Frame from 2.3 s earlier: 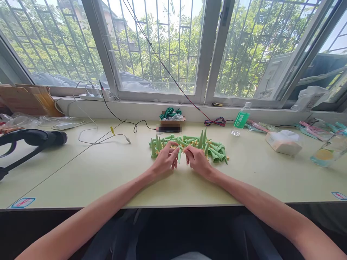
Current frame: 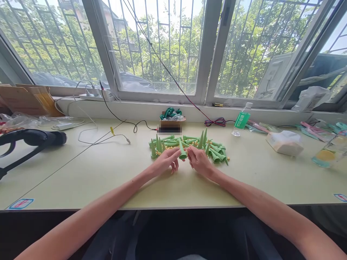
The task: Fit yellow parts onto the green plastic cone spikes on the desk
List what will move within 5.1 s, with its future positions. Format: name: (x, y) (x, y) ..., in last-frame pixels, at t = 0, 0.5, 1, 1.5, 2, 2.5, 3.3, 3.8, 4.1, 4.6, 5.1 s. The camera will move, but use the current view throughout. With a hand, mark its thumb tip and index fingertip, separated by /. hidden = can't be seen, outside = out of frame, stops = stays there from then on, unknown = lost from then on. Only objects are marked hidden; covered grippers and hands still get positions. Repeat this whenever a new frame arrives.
green plastic cone spike: (182, 152) (183, 152) (182, 148) (182, 152) (185, 159) (183, 155) (181, 152) (180, 153) (180, 154) (182, 156) (182, 152)
left hand: (182, 151)/(187, 154) (183, 157)/(187, 149) (183, 152)/(181, 151) (181, 149)/(183, 164) (186, 158)/(182, 163) (185, 160)/(181, 160) (183, 158)/(184, 152) (183, 153)/(186, 148) (181, 147)/(184, 150) (182, 152)/(184, 149) (182, 152)/(181, 144)

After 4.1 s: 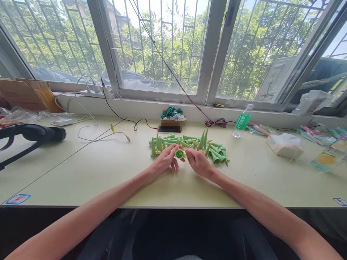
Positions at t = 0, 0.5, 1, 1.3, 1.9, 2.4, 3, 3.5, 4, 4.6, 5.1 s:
left hand: (181, 146)/(183, 150) (182, 152)/(184, 148) (182, 152)/(181, 143) (181, 152)/(180, 144) (177, 145)/(178, 147) (185, 156)/(182, 154) (188, 164)/(181, 163) (187, 162)/(182, 160) (182, 151)/(184, 151) (181, 147)/(179, 145) (178, 144)/(179, 151)

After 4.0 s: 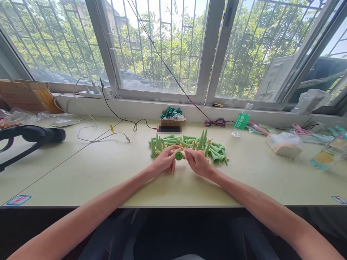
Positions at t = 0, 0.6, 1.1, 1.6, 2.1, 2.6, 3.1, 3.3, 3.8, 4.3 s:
left hand: (182, 151)/(184, 151) (180, 147)/(178, 145) (177, 144)/(179, 151) (186, 157)/(179, 157) (186, 163)/(180, 159) (186, 161)/(177, 163) (186, 159)/(184, 152) (184, 153)/(184, 152) (181, 149)/(183, 148) (182, 152)/(182, 144)

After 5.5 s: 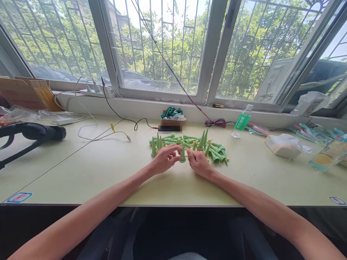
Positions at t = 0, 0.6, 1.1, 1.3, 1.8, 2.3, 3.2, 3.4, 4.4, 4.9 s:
left hand: (184, 157)/(182, 156) (182, 150)/(178, 155) (183, 149)/(182, 163) (183, 152)/(182, 165) (184, 159)/(179, 165) (184, 159)/(177, 163) (183, 151)/(184, 144) (184, 154)/(185, 145) (185, 159)/(184, 146) (184, 160)/(183, 147)
right hand: (187, 150)/(192, 163) (188, 147)/(190, 159) (187, 149)/(189, 161) (187, 150)/(190, 162) (186, 151)/(190, 163) (186, 150)/(191, 162) (185, 149)/(186, 159) (185, 150)/(186, 159) (182, 155)/(186, 163) (181, 158)/(184, 164)

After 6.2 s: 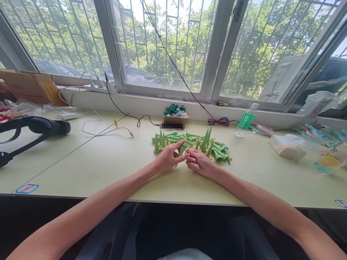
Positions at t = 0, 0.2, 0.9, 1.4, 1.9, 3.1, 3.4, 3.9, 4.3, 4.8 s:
green plastic cone spike: (182, 151) (182, 151) (179, 156) (179, 156) (179, 156) (181, 155) (181, 155) (181, 156) (180, 156) (179, 159)
left hand: (188, 155)/(188, 142) (188, 153)/(187, 141) (184, 145)/(187, 142) (184, 146)/(188, 144) (185, 146)/(187, 151) (187, 147)/(184, 157) (187, 148)/(185, 158) (188, 148)/(185, 157) (189, 147)/(185, 158) (188, 150)/(188, 158)

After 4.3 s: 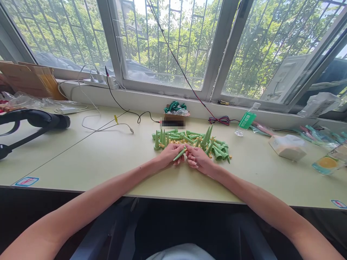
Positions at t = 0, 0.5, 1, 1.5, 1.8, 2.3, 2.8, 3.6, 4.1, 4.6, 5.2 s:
green plastic cone spike: (180, 154) (179, 156) (179, 158) (179, 159) (179, 157) (182, 150) (183, 148) (186, 150) (180, 150) (178, 149) (178, 148)
left hand: (189, 145)/(185, 155) (188, 148)/(188, 155) (188, 150)/(189, 156) (187, 150)/(189, 156) (188, 149)/(189, 155) (190, 152)/(189, 144) (188, 152)/(188, 142) (185, 153)/(190, 142) (184, 154)/(177, 158) (181, 154)/(174, 157) (180, 154)/(173, 156)
right hand: (186, 144)/(188, 155) (188, 144)/(190, 156) (188, 146)/(189, 157) (188, 147)/(188, 158) (188, 146)/(189, 157) (188, 145)/(191, 157) (189, 144)/(193, 158) (189, 143)/(191, 153) (186, 149)/(188, 157) (185, 153)/(179, 141) (184, 154)/(176, 146)

